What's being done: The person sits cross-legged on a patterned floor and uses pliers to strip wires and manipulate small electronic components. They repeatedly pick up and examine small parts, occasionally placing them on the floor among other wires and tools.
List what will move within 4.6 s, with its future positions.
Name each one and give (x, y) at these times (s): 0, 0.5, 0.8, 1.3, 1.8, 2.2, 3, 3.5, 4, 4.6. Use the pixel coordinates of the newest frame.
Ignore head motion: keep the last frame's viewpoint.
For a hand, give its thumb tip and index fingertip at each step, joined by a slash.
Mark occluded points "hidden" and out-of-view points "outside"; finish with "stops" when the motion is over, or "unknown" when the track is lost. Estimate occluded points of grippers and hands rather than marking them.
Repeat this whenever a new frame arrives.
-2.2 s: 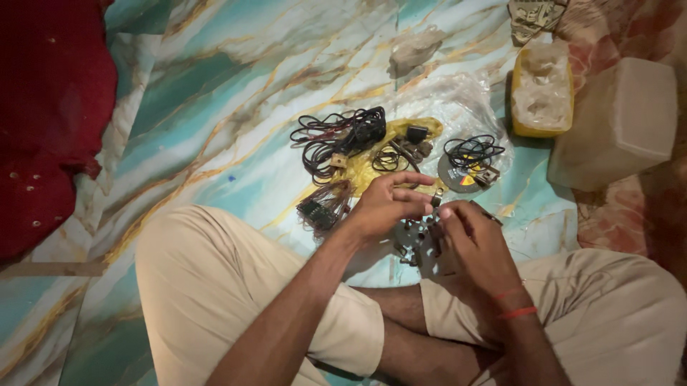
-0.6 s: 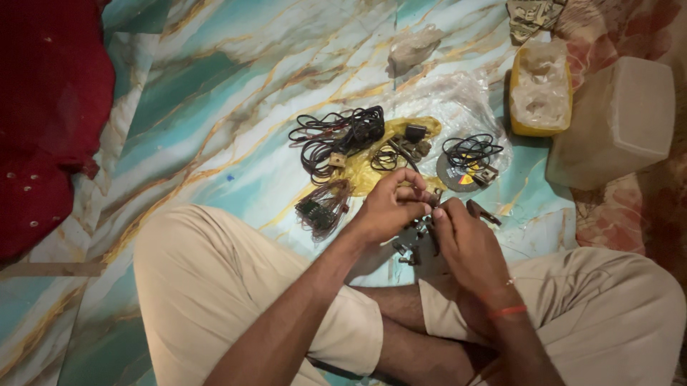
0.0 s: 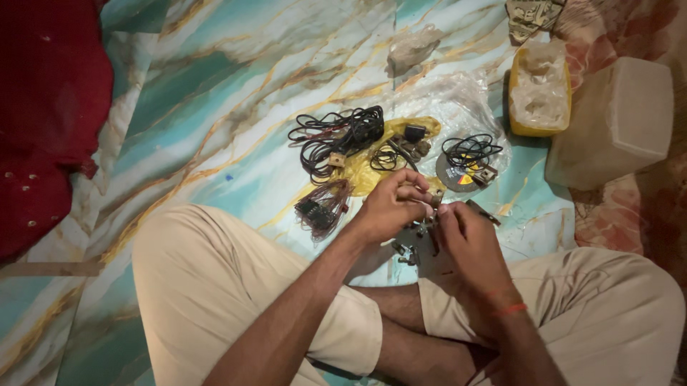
right hand: (442, 210)/(441, 224) (440, 214)/(441, 219) (440, 216)/(443, 212) (440, 216)/(443, 213) (442, 215)/(444, 208) (443, 214)/(440, 222) (448, 212)/(443, 226) (443, 216)/(438, 219) (446, 212)/(445, 213) (445, 210)/(446, 215)

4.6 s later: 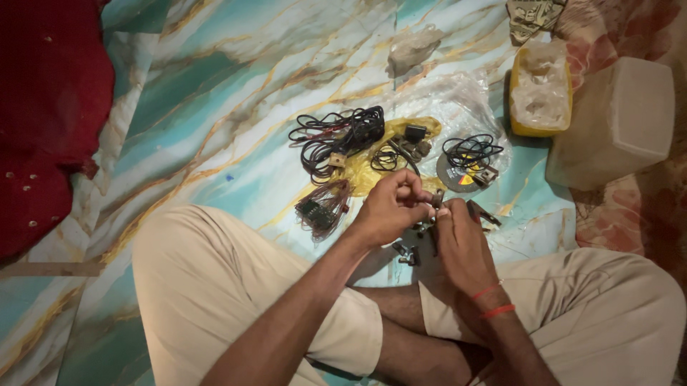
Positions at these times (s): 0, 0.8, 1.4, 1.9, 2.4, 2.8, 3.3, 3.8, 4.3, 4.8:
left hand: (429, 209)/(420, 195) (412, 196)/(417, 179) (432, 222)/(432, 177) (431, 225)/(431, 173) (427, 224)/(419, 175) (427, 225)/(419, 177) (427, 227)/(419, 179) (430, 231)/(424, 179) (426, 231)/(431, 184) (424, 198)/(434, 177)
right hand: (445, 210)/(445, 215) (437, 211)/(434, 203) (445, 204)/(442, 197) (455, 201)/(445, 200) (448, 203)/(438, 196) (442, 209)/(435, 195) (442, 210)/(436, 193) (444, 211)/(438, 195) (435, 217)/(436, 209) (429, 218)/(440, 192)

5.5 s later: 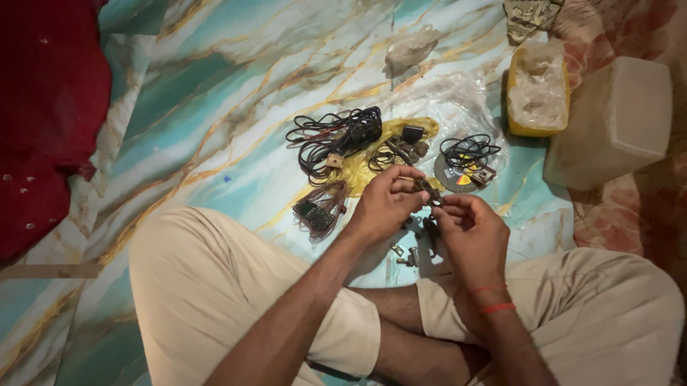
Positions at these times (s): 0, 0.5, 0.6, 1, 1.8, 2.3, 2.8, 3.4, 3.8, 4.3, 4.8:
left hand: (425, 198)/(421, 178) (419, 204)/(422, 177) (420, 205)/(425, 177) (421, 207)/(428, 181) (427, 199)/(423, 185) (429, 205)/(429, 191) (429, 208)/(430, 194) (430, 211)/(430, 196) (431, 210)/(430, 196) (429, 205)/(429, 192) (434, 210)/(431, 194)
right hand: (437, 211)/(445, 200) (429, 216)/(434, 207) (437, 210)/(435, 198) (434, 210)/(431, 208) (439, 208)/(435, 194) (446, 207)/(440, 193) (445, 206)/(437, 200) (445, 204)/(434, 207) (446, 204)/(434, 206) (446, 204)/(438, 196) (448, 205)/(436, 207)

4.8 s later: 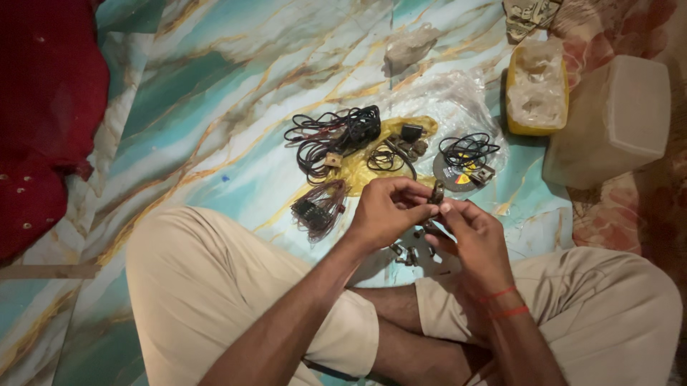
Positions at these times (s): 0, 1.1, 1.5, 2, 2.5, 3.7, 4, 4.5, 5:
small metal terminal clamp: (436, 193) (410, 193) (397, 189) (399, 188) (406, 188) (416, 197) (406, 191) (399, 194) (410, 194)
small metal nut: hidden hidden (415, 209) (415, 209) (415, 209) hidden hidden hidden (427, 195)
left hand: (434, 210)/(431, 195) (406, 181)/(418, 180) (390, 178)/(397, 171) (394, 176)/(403, 168) (398, 176)/(410, 171) (427, 208)/(427, 191) (427, 194)/(431, 183) (407, 179)/(420, 178) (411, 183)/(418, 178)
right hand: (448, 206)/(437, 208) (465, 198)/(462, 194) (426, 235)/(436, 210) (405, 237)/(407, 220) (440, 213)/(438, 207) (432, 206)/(430, 191) (439, 204)/(436, 188) (411, 226)/(410, 222) (432, 205)/(433, 192)

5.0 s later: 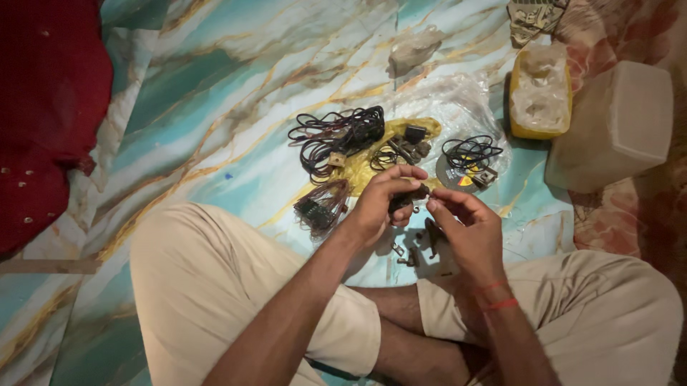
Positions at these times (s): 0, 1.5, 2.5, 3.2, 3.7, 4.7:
small metal terminal clamp: (412, 194) (416, 193) (419, 188) (420, 183) (420, 183) (415, 176)
small metal nut: (429, 195) (432, 194) (431, 193) (437, 185) (436, 183) (427, 180)

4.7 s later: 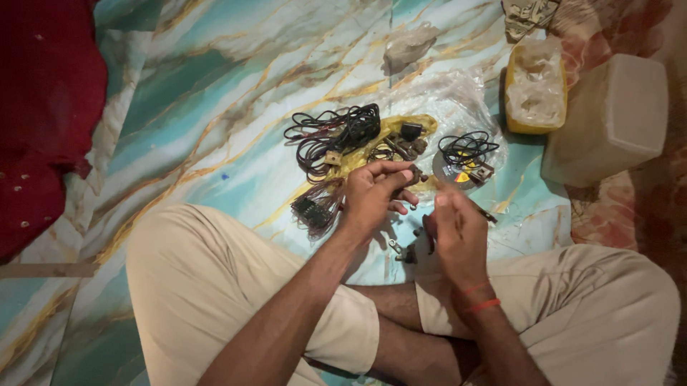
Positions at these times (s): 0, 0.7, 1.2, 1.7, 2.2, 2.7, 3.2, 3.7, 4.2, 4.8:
small metal terminal clamp: (412, 175) (414, 177) (414, 177) (414, 175) (414, 179) (420, 188) (423, 190) stops
left hand: (406, 175)/(410, 168) (409, 176)/(412, 170) (408, 176)/(411, 169) (409, 176)/(413, 168) (411, 179)/(415, 171) (422, 189)/(427, 181) (426, 191)/(431, 182) (428, 194)/(430, 188) (427, 194)/(431, 185) (428, 196)/(431, 192)
right hand: (442, 197)/(431, 202) (445, 199)/(430, 184) (457, 198)/(435, 185) (456, 196)/(427, 227) (453, 203)/(433, 199) (438, 197)/(435, 199) (436, 199)/(440, 197) (445, 198)/(436, 211) (436, 202)/(439, 202) (442, 203)/(439, 208)

